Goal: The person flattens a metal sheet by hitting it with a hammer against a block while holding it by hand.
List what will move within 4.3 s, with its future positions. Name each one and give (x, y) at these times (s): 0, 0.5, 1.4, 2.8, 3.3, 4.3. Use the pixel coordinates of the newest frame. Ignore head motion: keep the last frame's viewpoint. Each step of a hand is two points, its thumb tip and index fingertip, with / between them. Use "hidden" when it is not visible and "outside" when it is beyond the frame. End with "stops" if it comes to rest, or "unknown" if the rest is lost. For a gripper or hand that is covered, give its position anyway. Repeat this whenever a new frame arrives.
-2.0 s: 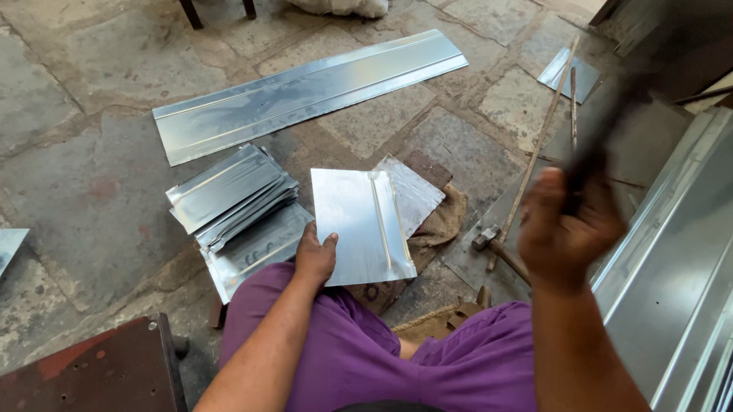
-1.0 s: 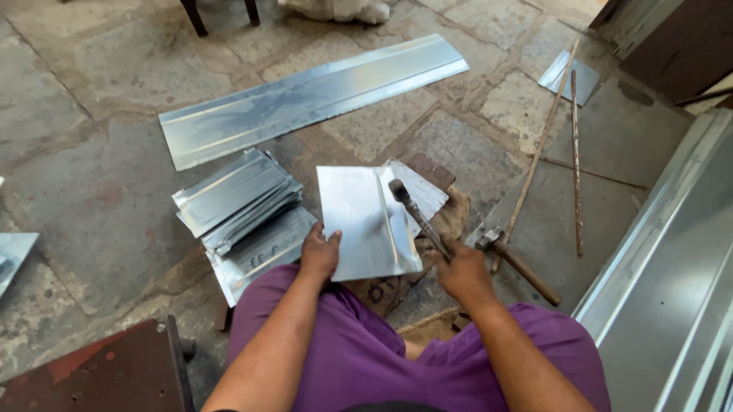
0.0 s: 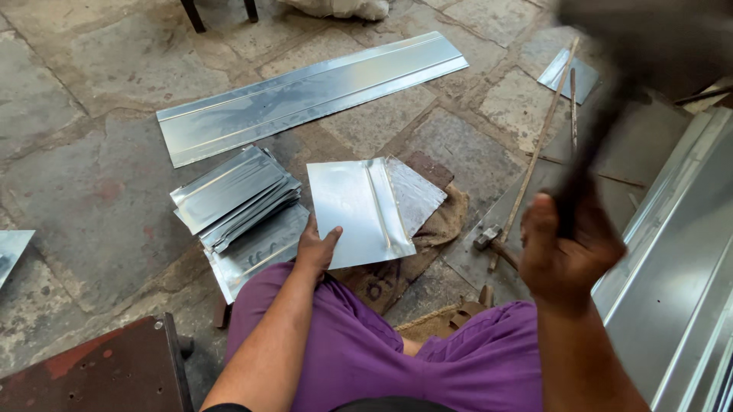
small ridged metal sheet: (359, 213) (352, 214) (352, 210) (345, 204) (346, 205) (355, 208)
ball-peen hammer with dark handle: (601, 126) (510, 164) (654, 173) (463, 226) (464, 233) (472, 205)
left hand: (339, 229)/(326, 211) (329, 230)/(321, 215) (329, 228)/(323, 215) (321, 223)/(318, 212) stops
right hand: (536, 206)/(542, 191) (499, 211)/(508, 198) (543, 234)/(555, 213) (464, 261)/(466, 252) (459, 268)/(462, 250) (465, 240)/(466, 228)

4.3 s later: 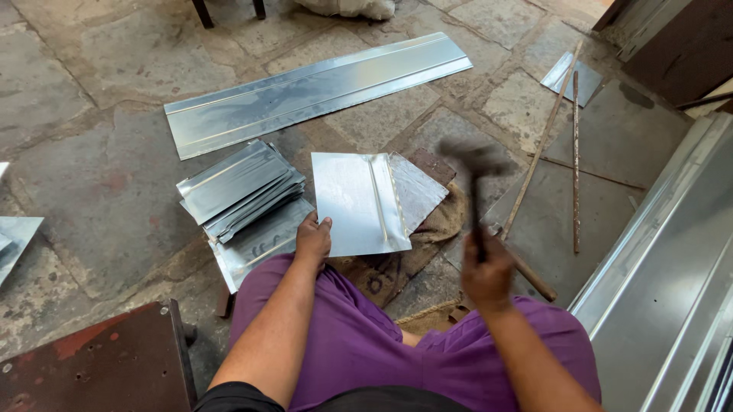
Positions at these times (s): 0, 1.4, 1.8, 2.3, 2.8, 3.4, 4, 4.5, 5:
small ridged metal sheet: (359, 204) (385, 195) (358, 202) (369, 220) stops
ball-peen hammer with dark handle: (475, 200) (459, 237) (470, 243) (550, 179) (563, 150) (556, 109) (535, 114) (510, 106) (454, 143)
left hand: (329, 217)/(328, 208) (341, 184)/(345, 173) (332, 212)/(321, 220) (347, 226)/(318, 212) (357, 229)/(324, 209) stops
right hand: (467, 235)/(469, 223) (463, 244)/(453, 250) (464, 248)/(460, 253) (512, 221)/(518, 202) (508, 155)/(522, 143) (512, 142)/(520, 129) (500, 155)/(509, 139) (492, 145)/(502, 128) (453, 164)/(463, 150)

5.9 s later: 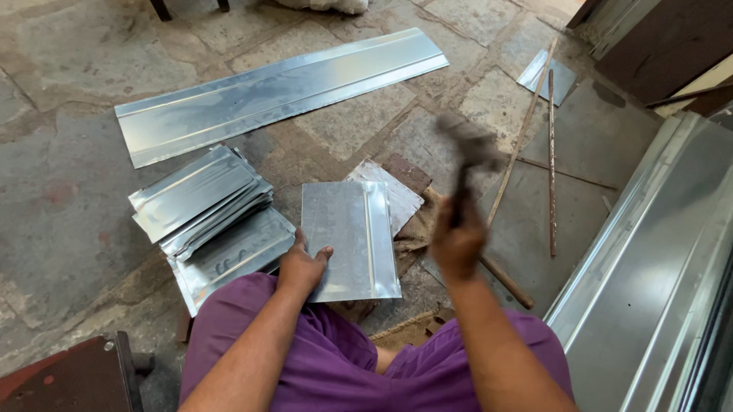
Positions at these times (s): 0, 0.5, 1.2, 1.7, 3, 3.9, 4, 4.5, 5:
ball-peen hammer with dark handle: (463, 181) (563, 157) (593, 162) (559, 134) (568, 167) (426, 215) (458, 179) (418, 217) (433, 214)
right hand: (442, 201)/(446, 187) (498, 192)/(510, 175) (523, 181)/(524, 174) (526, 169)/(517, 160) (536, 204)/(517, 183) (419, 218)/(424, 221) (456, 196)/(450, 202) (416, 221)/(419, 217) (424, 221)/(421, 219)

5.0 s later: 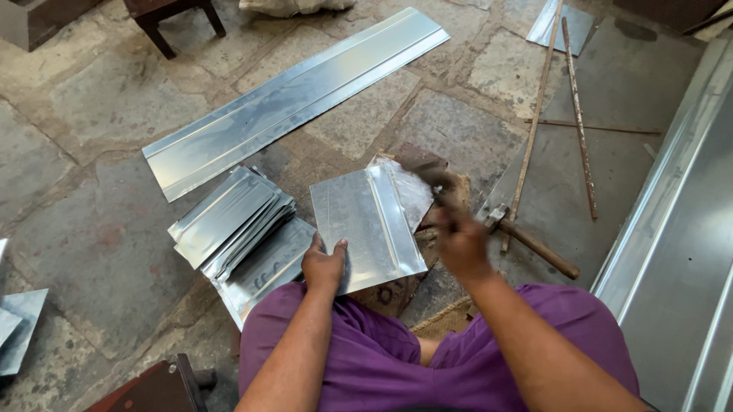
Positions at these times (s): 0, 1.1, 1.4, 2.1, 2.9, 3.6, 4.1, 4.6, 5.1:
small ridged metal sheet: (365, 229) (359, 221) (356, 222) (357, 218) (359, 217) (357, 217) (355, 215) stops
ball-peen hammer with dark handle: (441, 200) (544, 147) (434, 197) (439, 170) (553, 122) (556, 152) (493, 137) (450, 182) (419, 224)
right hand: (432, 209)/(431, 206) (519, 185)/(507, 165) (436, 216)/(437, 210) (438, 191)/(445, 172) (516, 173)/(520, 143) (520, 192)/(519, 168) (493, 177)/(493, 151) (450, 202)/(454, 196) (422, 232)/(424, 224)

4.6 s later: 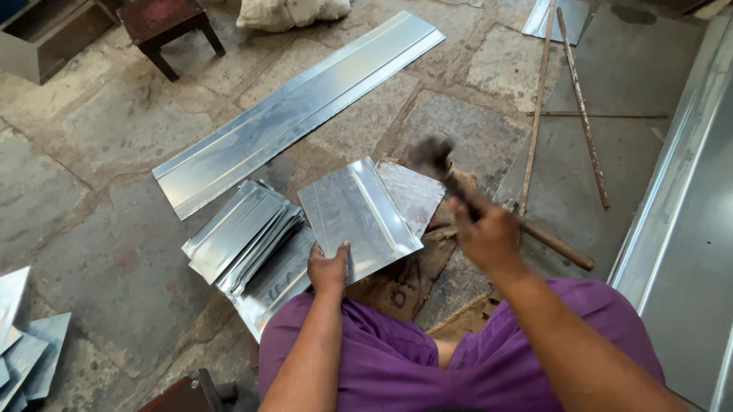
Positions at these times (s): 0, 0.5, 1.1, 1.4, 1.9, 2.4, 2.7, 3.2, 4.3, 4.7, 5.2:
small ridged metal sheet: (359, 219) (361, 220) (360, 221) (361, 220) (355, 218) (357, 217) (357, 217) (355, 220) (355, 218) (357, 217) (382, 227)
ball-peen hammer with dark handle: (451, 183) (424, 227) (425, 232) (492, 142) (445, 189) (432, 230) (520, 137) (448, 199) (441, 235) (446, 241) (481, 201)
left hand: (346, 245)/(329, 243) (347, 244)/(331, 242) (347, 242)/(330, 241) (347, 241)/(331, 240) (343, 242)/(330, 239) (344, 241)/(330, 238) (343, 241)/(331, 239) (342, 242)/(331, 239) (342, 240)/(329, 237) (343, 238)/(331, 237) (362, 245)/(332, 235)
right hand: (452, 203)/(456, 197) (427, 235)/(429, 227) (426, 243)/(430, 228) (490, 182)/(488, 168) (449, 213)/(451, 194) (435, 245)/(437, 230) (502, 191)/(504, 165) (454, 222)/(456, 198) (446, 251)/(452, 233) (453, 264)/(458, 246) (485, 227)/(488, 216)

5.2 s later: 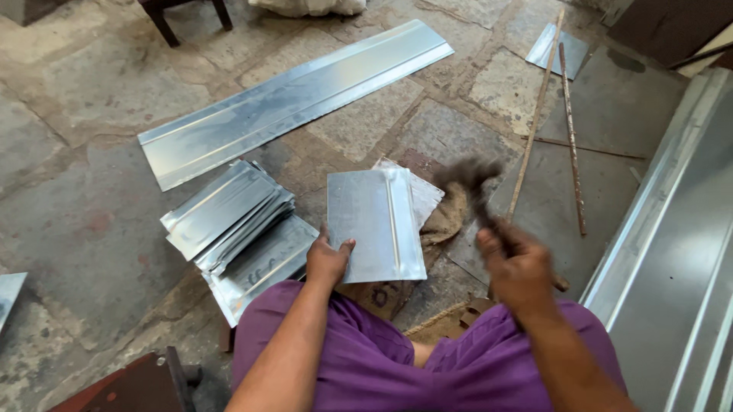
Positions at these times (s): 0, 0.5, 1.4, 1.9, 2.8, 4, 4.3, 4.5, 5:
small ridged metal sheet: (374, 225) (378, 235) (379, 233) (379, 232) (378, 224) (376, 215) (375, 215) (373, 212) (370, 211)
ball-peen hammer with dark handle: (483, 212) (437, 191) (462, 136) (427, 190) (579, 133) (504, 150) (450, 221) (441, 200) (420, 232)
left hand: (352, 241)/(322, 227) (355, 248)/(326, 228) (356, 246)/(327, 227) (355, 245)/(327, 227) (353, 240)/(330, 229) (348, 235)/(335, 220) (352, 236)/(337, 222) (349, 234)/(332, 219) (347, 231)/(333, 217)
right hand: (485, 237)/(487, 227) (440, 202)/(442, 187) (462, 178)/(464, 166) (433, 214)/(441, 196) (531, 189)/(526, 168) (493, 196)/(501, 172) (447, 233)/(451, 228) (447, 227)/(451, 216) (437, 239)/(440, 223)

